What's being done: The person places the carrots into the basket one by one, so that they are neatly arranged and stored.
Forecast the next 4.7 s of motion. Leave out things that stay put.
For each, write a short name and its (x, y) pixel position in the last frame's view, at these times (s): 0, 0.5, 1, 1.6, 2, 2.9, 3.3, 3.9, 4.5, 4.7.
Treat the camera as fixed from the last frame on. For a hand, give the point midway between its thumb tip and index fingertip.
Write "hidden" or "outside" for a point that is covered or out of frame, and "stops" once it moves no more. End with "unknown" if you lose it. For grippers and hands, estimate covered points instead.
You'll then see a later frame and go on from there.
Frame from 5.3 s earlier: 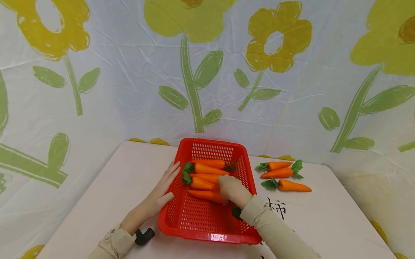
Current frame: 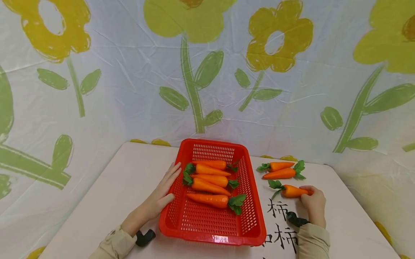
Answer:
orange carrot with green leaves: hidden hidden hidden (294, 190) (293, 190) (293, 185) (293, 182) (287, 171) (282, 161) (277, 159)

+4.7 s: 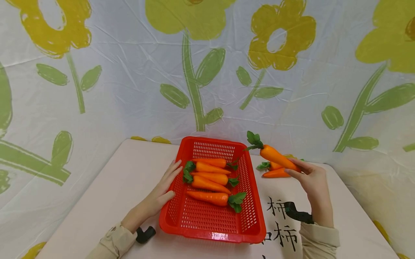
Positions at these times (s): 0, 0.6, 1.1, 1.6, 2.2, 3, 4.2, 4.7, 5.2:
orange carrot with green leaves: (278, 158) (262, 155) (246, 157) (229, 165) (218, 175) (216, 186) (218, 196) (212, 202) (211, 205)
right hand: (291, 165) (274, 163) (259, 165) (242, 172) (233, 181) (228, 188) (227, 193) (223, 200) (225, 206)

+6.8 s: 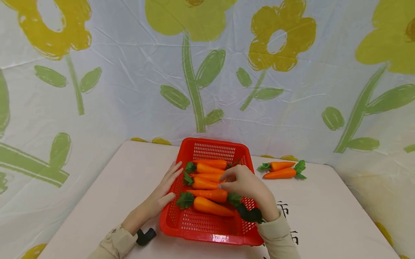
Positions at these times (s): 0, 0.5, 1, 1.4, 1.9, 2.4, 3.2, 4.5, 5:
right hand: (219, 187) (255, 165) (293, 156) (300, 162) (293, 172) (288, 177) (290, 177) (294, 179) (296, 171)

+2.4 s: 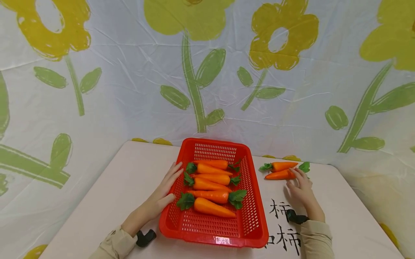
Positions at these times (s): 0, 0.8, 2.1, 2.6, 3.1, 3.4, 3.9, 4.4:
orange carrot with green leaves: (283, 175) (283, 176) (284, 174) (285, 166) (277, 163) (264, 163) (237, 170) (220, 185)
right hand: (290, 177) (292, 177) (296, 180) (298, 172) (289, 168) (278, 169) (254, 176) (237, 187)

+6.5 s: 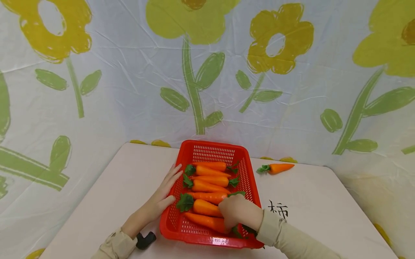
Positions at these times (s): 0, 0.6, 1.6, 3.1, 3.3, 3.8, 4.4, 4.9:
orange carrot with green leaves: (279, 168) (279, 168) (279, 168) (279, 170) (279, 172) (280, 174) (280, 159) (270, 147)
right hand: (229, 226) (232, 224) (263, 156) (286, 171) (287, 174) (293, 181) (292, 168) (281, 155)

